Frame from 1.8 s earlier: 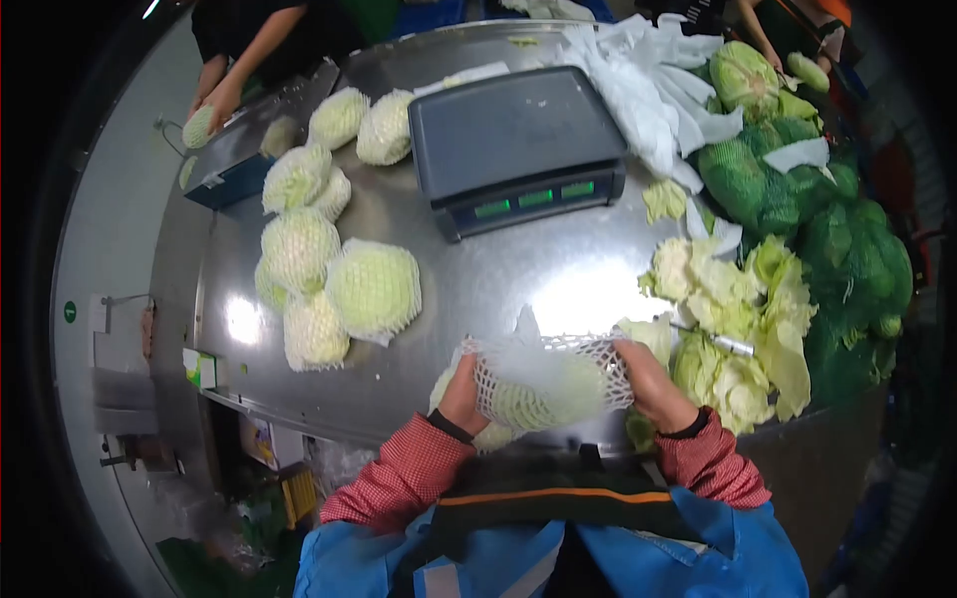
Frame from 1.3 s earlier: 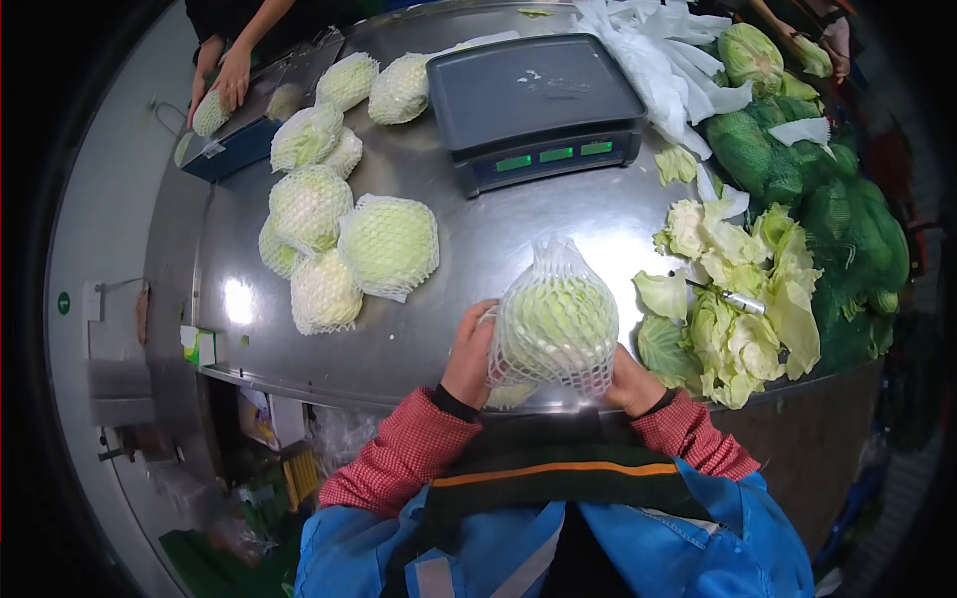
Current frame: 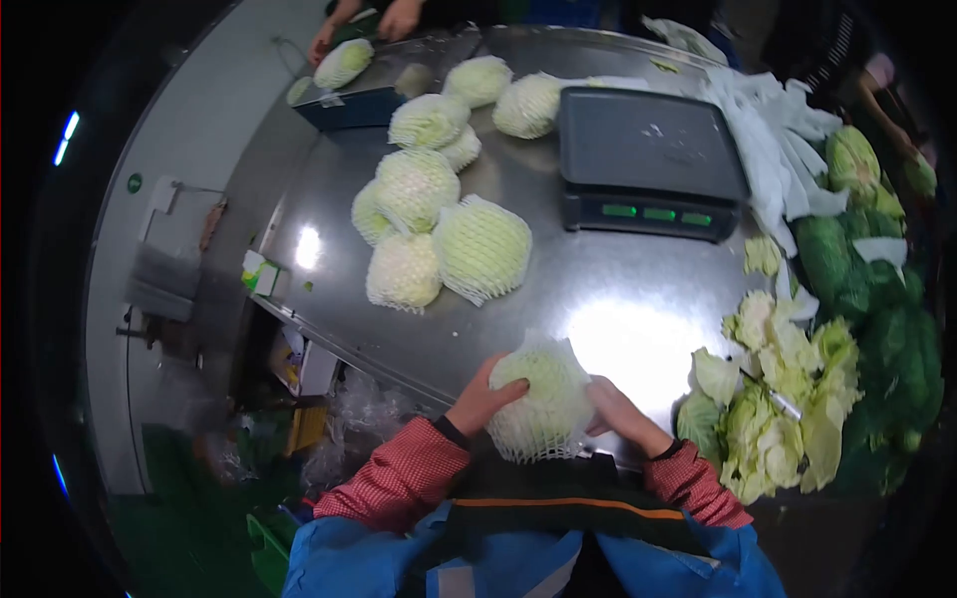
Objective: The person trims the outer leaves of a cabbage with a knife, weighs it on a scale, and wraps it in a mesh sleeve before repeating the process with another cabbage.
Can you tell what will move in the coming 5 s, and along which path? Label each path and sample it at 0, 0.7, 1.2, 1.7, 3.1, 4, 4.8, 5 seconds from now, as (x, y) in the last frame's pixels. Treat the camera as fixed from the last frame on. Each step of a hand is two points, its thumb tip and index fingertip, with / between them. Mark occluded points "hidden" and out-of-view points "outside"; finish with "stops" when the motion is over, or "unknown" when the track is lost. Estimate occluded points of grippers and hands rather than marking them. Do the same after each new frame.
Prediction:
trimmed pale cabbage: (538, 398) (395, 247) (304, 145) (326, 155) (321, 219) stops
white foam mesh sleeve: (538, 401) (413, 247) (309, 144) (328, 155) (321, 219) stops
knife with silver handle: (775, 395) (775, 395) hidden hidden (847, 437) (863, 402) hidden (912, 462)
bunch of loose cabbage leaves: (778, 392) (778, 392) (778, 392) (778, 392) (777, 411) (823, 382) (900, 455) (900, 455)
left hand: (524, 382)/(515, 358) (365, 274)/(328, 215) (296, 137)/(282, 125) (317, 140)/(304, 126) (721, 443)/(748, 374) (865, 445)/(871, 369) (907, 492)/(910, 478) (897, 446)/(894, 435)
right hand: (586, 388)/(587, 383) (438, 249)/(458, 229) (324, 143)/(345, 151) (289, 209)/(301, 185) (841, 463)/(848, 461) (858, 439)/(869, 421) unknown

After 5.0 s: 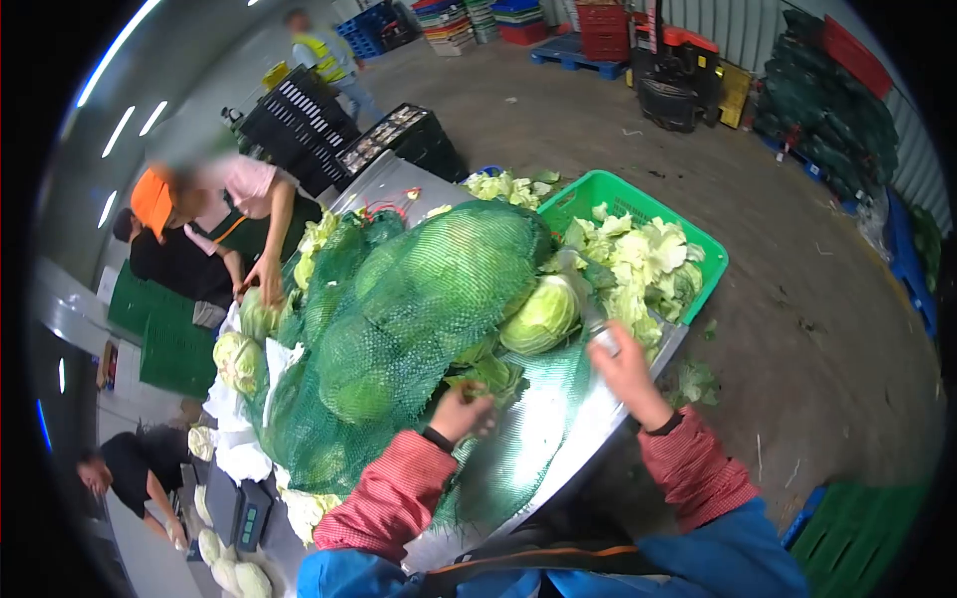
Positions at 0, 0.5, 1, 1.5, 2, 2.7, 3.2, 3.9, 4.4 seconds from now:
knife with silver handle: (589, 309) (528, 244) (530, 247) (477, 507) (333, 550) (327, 555) (306, 530) (311, 515) (322, 524)
green mesh sack of cabbages: (419, 321) (381, 293) (382, 321) (396, 351) stops
large leafy cabbage: (471, 262) (471, 262) (489, 305) (427, 529) (322, 574) (315, 563) (312, 546) (309, 532) (307, 541)
left hand: (491, 396)/(483, 389) (413, 248)/(394, 260) (431, 269)/(430, 271) (395, 543)/(374, 519) (301, 572)/(280, 564) (292, 561)/(280, 550) (278, 535)/(277, 530) (272, 508)/(277, 504) (270, 512)/(277, 506)
right hand: (592, 343)/(598, 336) (523, 285)/(527, 281) (519, 270)/(534, 284) (471, 550)/(488, 515) (346, 574)/(354, 563) (337, 567)/(333, 555) (325, 540)/(322, 534) (323, 526)/(321, 517) (335, 535)/(334, 529)

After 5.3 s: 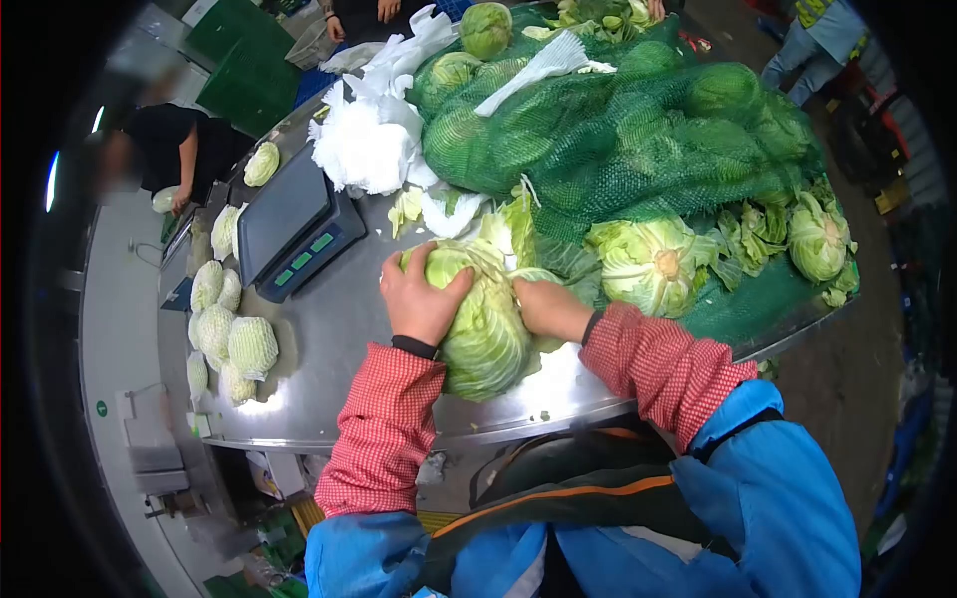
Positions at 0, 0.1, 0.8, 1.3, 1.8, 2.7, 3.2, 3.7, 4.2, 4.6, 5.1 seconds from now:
knife with silver handle: hidden hidden (509, 260) (441, 273) (445, 300) (449, 317) hidden hidden hidden (437, 268) hidden
large leafy cabbage: (473, 321) (476, 321) (425, 333) (424, 346) (415, 365) (425, 337) (421, 324) (424, 312) (412, 302) (393, 323) (387, 338)
left hand: (465, 274)/(429, 247) (466, 265)/(433, 239) (386, 345)/(363, 318) (390, 368)/(371, 379) (396, 387)/(376, 376) (403, 335)/(368, 316) (387, 292)/(356, 290) (414, 272)/(388, 254) (378, 261)/(375, 256) (357, 311)/(349, 280) (352, 339)/(336, 302)
right hand: (519, 301)/(517, 294) (528, 302)/(524, 292) (534, 280)/(530, 257) (464, 306)/(471, 291) (448, 325)/(466, 326) (493, 333)/(491, 321) (483, 302)/(479, 291) (486, 302)/(483, 294) (479, 295)/(475, 286) (478, 286)/(482, 285) (450, 341)/(456, 305)

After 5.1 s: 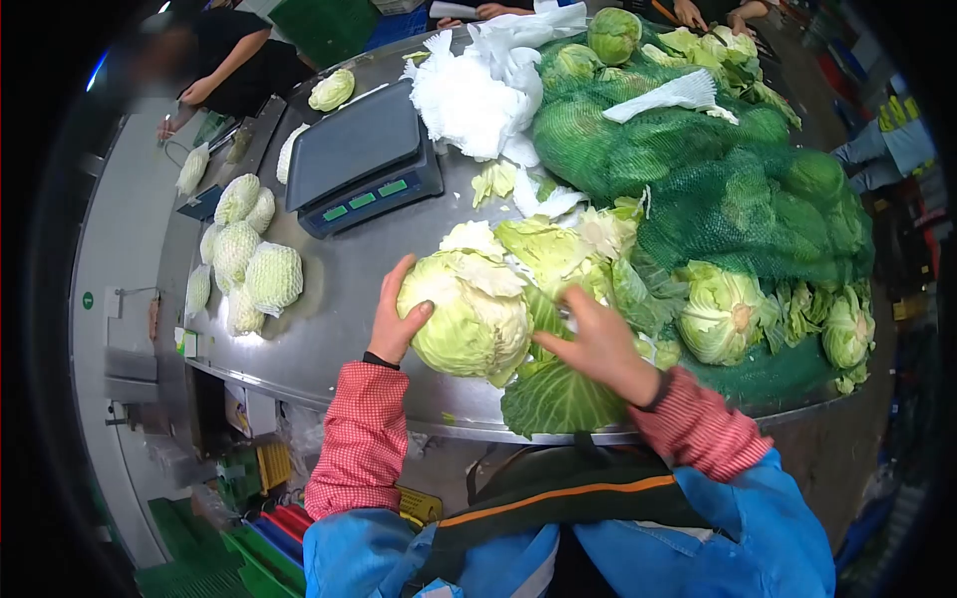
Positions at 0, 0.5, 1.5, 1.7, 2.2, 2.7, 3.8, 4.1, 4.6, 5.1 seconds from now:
knife with silver handle: hidden hidden hidden (490, 312) (487, 311) (484, 309) (548, 334) (587, 318) (646, 293) (569, 300)
large leafy cabbage: (467, 314) (487, 341) (487, 369) (495, 370) (496, 356) (508, 366) (517, 352) (525, 353) (532, 355) (545, 358)
left hand: (430, 306)/(413, 258) (492, 378)/(467, 314) (483, 377)/(427, 357) (494, 380)/(438, 357) (487, 395)/(450, 389) (478, 329)/(464, 303) (508, 348)/(451, 321) (520, 350)/(458, 321) (518, 347)/(457, 325) (543, 357)/(476, 326)
right hand: (545, 337)/(561, 302) (512, 235)/(529, 220) (533, 341)/(546, 321) (524, 323)/(532, 303) (532, 283)/(552, 253) (510, 322)/(515, 302) (588, 347)/(596, 350) (593, 328)/(602, 326) (646, 325)/(653, 324) (582, 317)/(592, 302)

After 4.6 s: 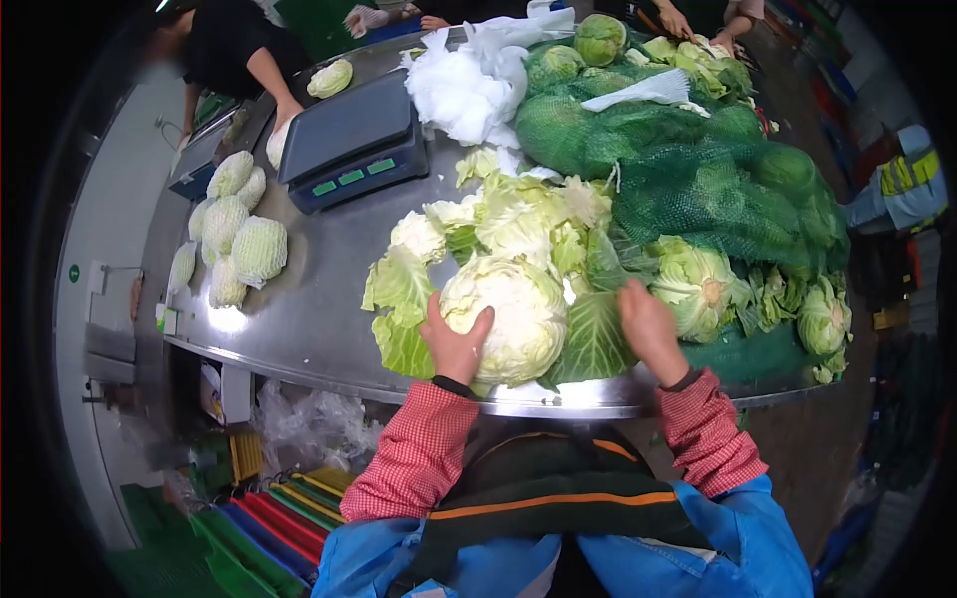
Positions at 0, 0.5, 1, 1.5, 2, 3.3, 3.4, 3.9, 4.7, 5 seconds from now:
knife with silver handle: (616, 262) (541, 267) (552, 232) hidden hidden (606, 257) (603, 321) (512, 284) (526, 264) (530, 258)
large leafy cabbage: (504, 320) (517, 319) (513, 336) (507, 338) (538, 344) (538, 344) (534, 350) (476, 349) (492, 350) (503, 361)
left hand: (491, 309)/(433, 290) (515, 318)/(451, 285) (486, 349)/(440, 319) (487, 314)/(473, 287) (511, 334)/(477, 310) (559, 298)/(542, 277) (549, 309)/(536, 281) (447, 335)/(434, 321) (477, 350)/(430, 331) (485, 385)/(441, 344)
right hand: (616, 292)/(623, 293) (554, 283)/(564, 270) (551, 275)/(569, 251) (604, 317)/(617, 298) (573, 338)/(594, 307) (595, 297)/(619, 282) (593, 350)/(609, 338) (529, 317)/(536, 312) (537, 301)/(540, 293) (542, 285)/(549, 275)

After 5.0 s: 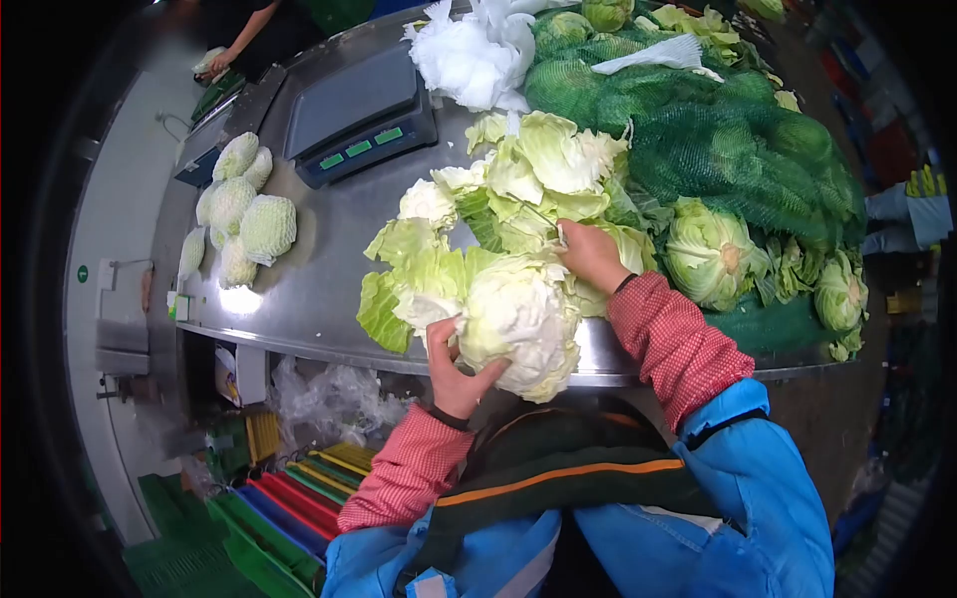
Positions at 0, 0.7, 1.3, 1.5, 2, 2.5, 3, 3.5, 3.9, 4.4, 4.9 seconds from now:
knife with silver handle: (544, 221) (528, 231) (507, 235) (537, 256) (565, 290) (527, 236) (570, 225) (559, 240) (548, 253) (544, 272) (518, 209)
large leafy cabbage: (517, 326) (510, 326) (478, 308) (492, 293) (510, 302) (511, 300) (509, 318) (498, 325) (503, 311) (504, 287) (508, 286)
left hand: (500, 351)/(454, 310) (498, 318)/(473, 254) (436, 313)/(408, 288) (469, 303)/(430, 290) (499, 305)/(448, 290) (503, 316)/(450, 292) (494, 343)/(454, 316) (493, 305)/(459, 265) (496, 319)/(465, 260) (486, 259)/(459, 255) (497, 295)/(452, 261)
right hand: (557, 248)/(564, 239) (551, 270)/(546, 238) (529, 262)/(533, 260) (566, 289)/(574, 285) (594, 314)/(602, 317) (546, 271)/(562, 252) (572, 253)/(579, 235) (574, 255)/(604, 235) (556, 284)/(557, 276) (579, 303)/(583, 304) (540, 252)/(553, 231)

